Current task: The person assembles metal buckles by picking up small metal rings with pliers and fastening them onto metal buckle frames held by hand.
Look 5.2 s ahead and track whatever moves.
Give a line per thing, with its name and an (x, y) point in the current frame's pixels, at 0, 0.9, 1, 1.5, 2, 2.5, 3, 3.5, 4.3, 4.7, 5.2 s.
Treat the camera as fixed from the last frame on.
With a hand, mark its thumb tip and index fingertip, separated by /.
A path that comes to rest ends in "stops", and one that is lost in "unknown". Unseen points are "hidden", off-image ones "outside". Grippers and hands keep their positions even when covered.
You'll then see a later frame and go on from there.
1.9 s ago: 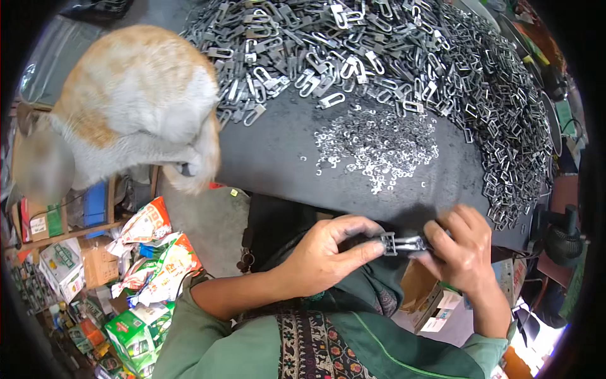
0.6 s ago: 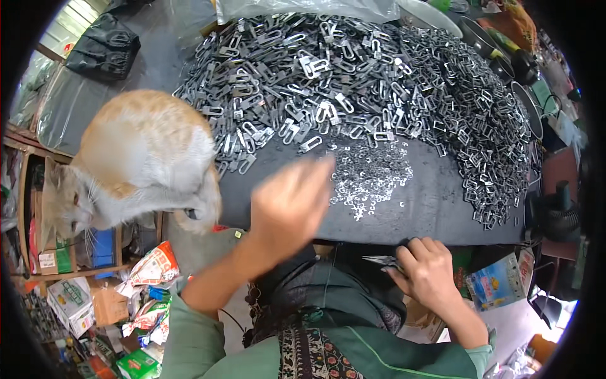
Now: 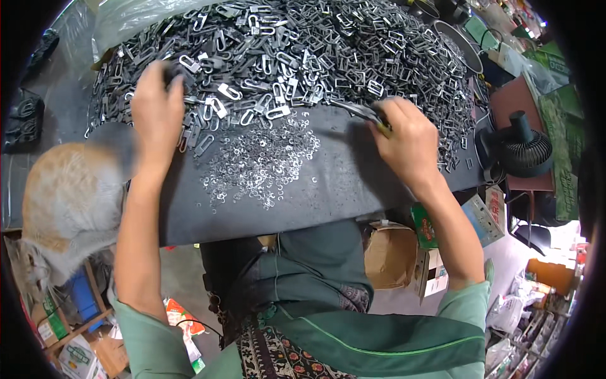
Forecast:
yellow-handled needle-nose pliers: (369, 114) (332, 217) (332, 221) (311, 259) (307, 181) (304, 198) (311, 230) (323, 238) (377, 172) (318, 244) (315, 230)
slotted metal buckle plate: (172, 76) (296, 242) (298, 244) (281, 263) (272, 269) (263, 243) (271, 244) (281, 251) hidden hidden hidden
rectangular metal buckle frame: hidden (311, 229) (311, 234) (300, 264) (285, 272) (273, 245) (282, 245) (291, 252) hidden hidden hidden
small metal C-ring: hidden hidden hidden hidden (285, 197) (275, 211) (279, 246) (290, 252) hidden hidden hidden
slotted metal buckle plate: hidden hidden hidden hidden hidden hidden hidden hidden (282, 261) (283, 247) (287, 257)
left hand: (175, 77)/(170, 65) (294, 246)/(302, 244) (296, 245)/(302, 246) (295, 269)/(303, 260) (273, 273)/(283, 271) (265, 253)/(272, 245) (271, 250)/(278, 245) (280, 257)/(288, 249) (282, 258)/(290, 257) (283, 251)/(290, 243) (288, 260)/(285, 247)
right hand: (376, 122)/(382, 114) (314, 230)/(321, 225) (311, 235)/(319, 230) (307, 260)/(319, 253) (316, 189)/(318, 170) (317, 204)/(320, 183) (316, 243)/(317, 212) (332, 247)/(333, 218) (371, 180)/(376, 169) (304, 249)/(303, 239) (296, 254)/(306, 255)

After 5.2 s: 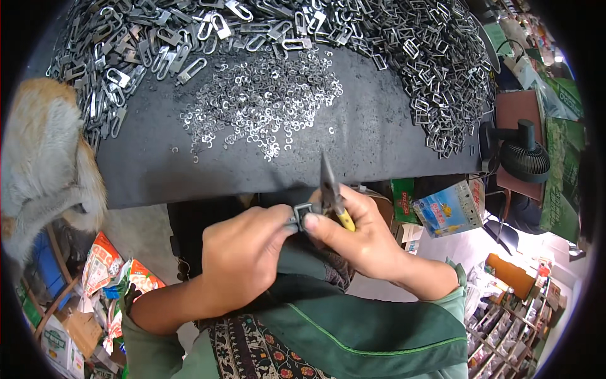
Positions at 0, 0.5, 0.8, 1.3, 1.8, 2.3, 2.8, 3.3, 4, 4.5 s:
yellow-handled needle-nose pliers: (330, 192) (367, 133) (366, 131) (335, 196) (326, 201) (286, 168) (382, 79) (395, 72) (406, 100) (422, 98)
slotted metal buckle plate: (289, 224) (272, 223) (273, 238) (275, 211) (272, 217) hidden hidden hidden hidden hidden
rectangular metal buckle frame: (303, 216) (288, 224) (288, 239) (290, 212) (288, 220) hidden hidden hidden hidden hidden
small metal C-ring: (331, 130) (331, 130) (331, 129) (282, 214) (280, 219) hidden hidden hidden hidden hidden
slotted metal buckle plate: hidden hidden hidden hidden hidden hidden hidden hidden (162, 65) (297, 230)
left hand: (289, 227)/(288, 211) (275, 230)/(287, 224) (275, 246)/(281, 236) (275, 219)/(282, 209) (279, 228)/(286, 215) (253, 220)/(239, 196) (135, 36)/(145, 11) (150, 5)/outside (138, 37)/(157, 27) (296, 246)/(304, 224)
right hand: (306, 222)/(316, 223) (373, 149)/(386, 129) (373, 147)/(384, 127) (336, 215)/(349, 175) (328, 212)/(340, 175) (306, 176)/(291, 136) (402, 90)/(401, 65) (411, 83)/(413, 63) (422, 109)/(422, 87) (434, 103)/(435, 86)

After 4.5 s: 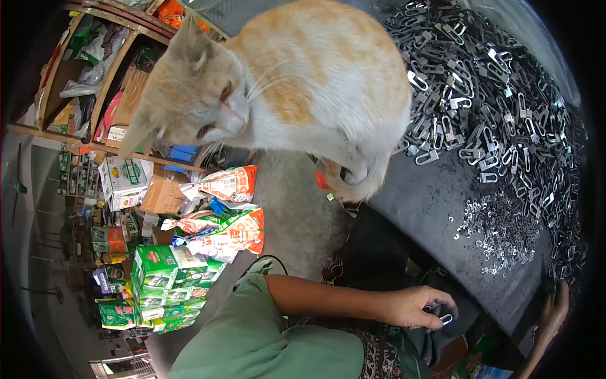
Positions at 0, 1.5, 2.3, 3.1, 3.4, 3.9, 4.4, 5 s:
yellow-handled needle-nose pliers: (552, 286) (531, 308) (529, 323) (496, 344) (503, 338) (507, 331) (487, 321) (514, 302)
slotted metal buckle plate: (443, 318) (461, 322) (486, 318) (480, 326) (478, 319) (476, 318) (457, 316) (429, 314)
rectangular metal buckle frame: hidden hidden hidden hidden (494, 326) (490, 321) (471, 320) (436, 321)
left hand: (436, 328)/(447, 318) (461, 327)/(459, 326) (485, 322)/(485, 317) (479, 330)/(487, 320) (476, 323)/(482, 317) (473, 318)/(477, 319) (447, 322)/(457, 314) (427, 319)/(438, 318)
right hand: (555, 295)/(564, 282) (535, 316)/(544, 299) (521, 323)/(534, 306) (486, 340)/(492, 336) (492, 333)/(501, 329) (487, 320)/(492, 324) (474, 315)/(471, 319) (505, 313)/(519, 311)

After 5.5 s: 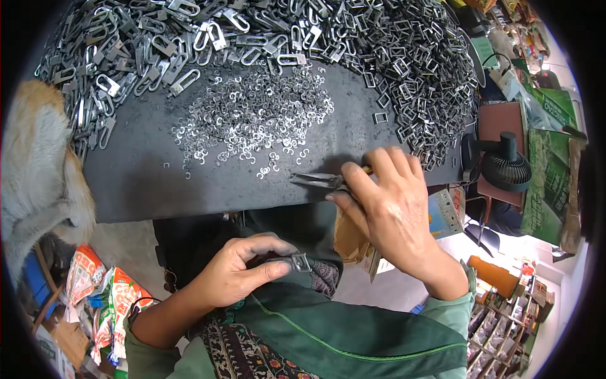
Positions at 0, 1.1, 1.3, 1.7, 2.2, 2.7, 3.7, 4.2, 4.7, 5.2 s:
yellow-handled needle-nose pliers: (334, 182) (326, 188) (326, 186) (344, 185) (338, 218) (362, 177) (321, 227) (322, 251) (327, 245) (325, 177)
slotted metal buckle plate: (282, 262) (270, 235) (271, 235) (271, 235) (284, 235) (250, 224) hidden hidden hidden hidden
rectangular metal buckle frame: (300, 262) (284, 236) (285, 234) (286, 235) (298, 234) (269, 219) hidden hidden hidden hidden
small metal C-ring: hidden (289, 182) (289, 181) (304, 188) (294, 235) hidden hidden hidden hidden hidden
slotted metal buckle plate: hidden hidden hidden hidden hidden hidden (276, 241) (287, 252) (287, 255) (256, 253)
rectangular metal buckle frame: hidden hidden hidden hidden hidden hidden (298, 230) (304, 247) (302, 254) (271, 252)
left hand: (289, 267)/(296, 255) (275, 246)/(279, 235) (274, 244)/(278, 233) (272, 242)/(280, 235) (282, 239)/(289, 230) (236, 236)/(245, 210) (275, 245)/(283, 238) (291, 258)/(291, 248) (297, 262)/(303, 252) (258, 259)/(263, 247)
right hand: (342, 196)/(356, 179) (334, 204)/(343, 182) (335, 204)/(344, 179) (353, 198)/(367, 178) (344, 233)/(358, 204) (372, 185)/(378, 173) (306, 237)/(308, 227) (317, 254)/(317, 245) (317, 258)/(322, 238) (333, 194)/(340, 169)

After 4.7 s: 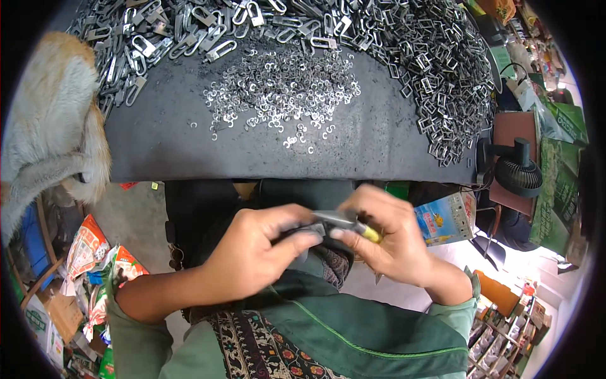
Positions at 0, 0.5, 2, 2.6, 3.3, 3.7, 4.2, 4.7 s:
yellow-handled needle-nose pliers: (347, 222) (348, 156) (343, 207) (371, 181) (419, 105) (425, 140) (476, 169) (478, 164)
slotted metal buckle plate: (305, 230) (273, 227) (292, 206) hidden hidden hidden hidden hidden
rectangular metal buckle frame: (320, 230) (288, 227) (312, 205) hidden hidden hidden hidden hidden
small metal C-ring: (311, 150) (310, 151) (307, 207) hidden hidden hidden hidden hidden
bunch of slotted metal buckle plates: hidden hidden hidden hidden (242, 197) (280, 236) (278, 240) (295, 243)
left hand: (314, 237)/(321, 229) (275, 233)/(280, 222) (161, 82)/(161, 58) (171, 54)/(181, 33) (234, 199)/(248, 182) (277, 229)/(276, 226) (278, 237)/(282, 231) (299, 247)/(306, 241)
right hand: (335, 234)/(343, 214) (355, 174)/(364, 148) (342, 220)/(352, 195) (376, 190)/(390, 174) (414, 113)/(427, 102) (422, 144)/(435, 134) (471, 174)/(478, 171) (475, 168)/(479, 169)

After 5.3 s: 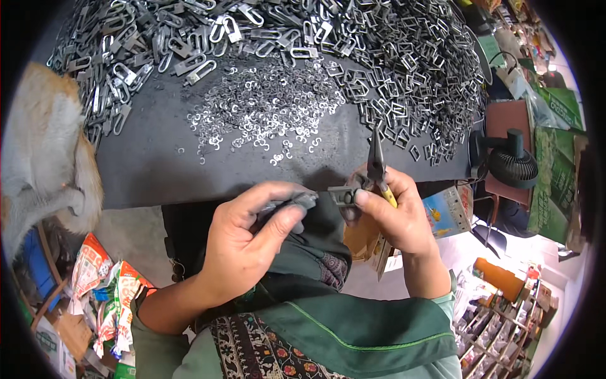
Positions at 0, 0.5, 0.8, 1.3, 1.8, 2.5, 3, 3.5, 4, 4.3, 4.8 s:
yellow-handled needle-nose pliers: (377, 168) (380, 158) (470, 166) (464, 162) (368, 200) (319, 213) (346, 148) (345, 204) (344, 210) (328, 236) (380, 147)
bunch of slotted metal buckle plates: (295, 204) (293, 199) (298, 228) (303, 235) (317, 224) (300, 233) (283, 231) (284, 220) (292, 221) (275, 240) (239, 213)
rectangular metal buckle frame: (343, 196) (351, 176) hidden hidden hidden hidden hidden hidden hidden hidden hidden
rectangular metal buckle frame: hidden hidden hidden hidden (345, 215) (320, 226) (300, 231) (299, 221) (307, 226) (290, 245) hidden
small metal C-ring: hidden hidden hidden hidden hidden (313, 150) (312, 149) (296, 220) (303, 223) (287, 243) hidden
left hand: (297, 212)/(305, 200) (296, 205)/(302, 196) (301, 232)/(307, 224) (309, 242)/(313, 235) (317, 232)/(321, 221) (307, 238)/(312, 222) (288, 236)/(297, 225) (291, 227)/(293, 223) (297, 233)/(303, 224) (279, 250)/(285, 245) (242, 211)/(245, 194)
right hand: (355, 196)/(349, 194) (363, 172)/(360, 180) (466, 170)/(470, 170) (457, 161)/(462, 162) (351, 214)/(358, 206) (320, 231)/(329, 210) (357, 166)/(360, 139) (344, 223)/(356, 180) (350, 221)/(356, 188) (339, 244)/(345, 220) (388, 154)/(395, 141)

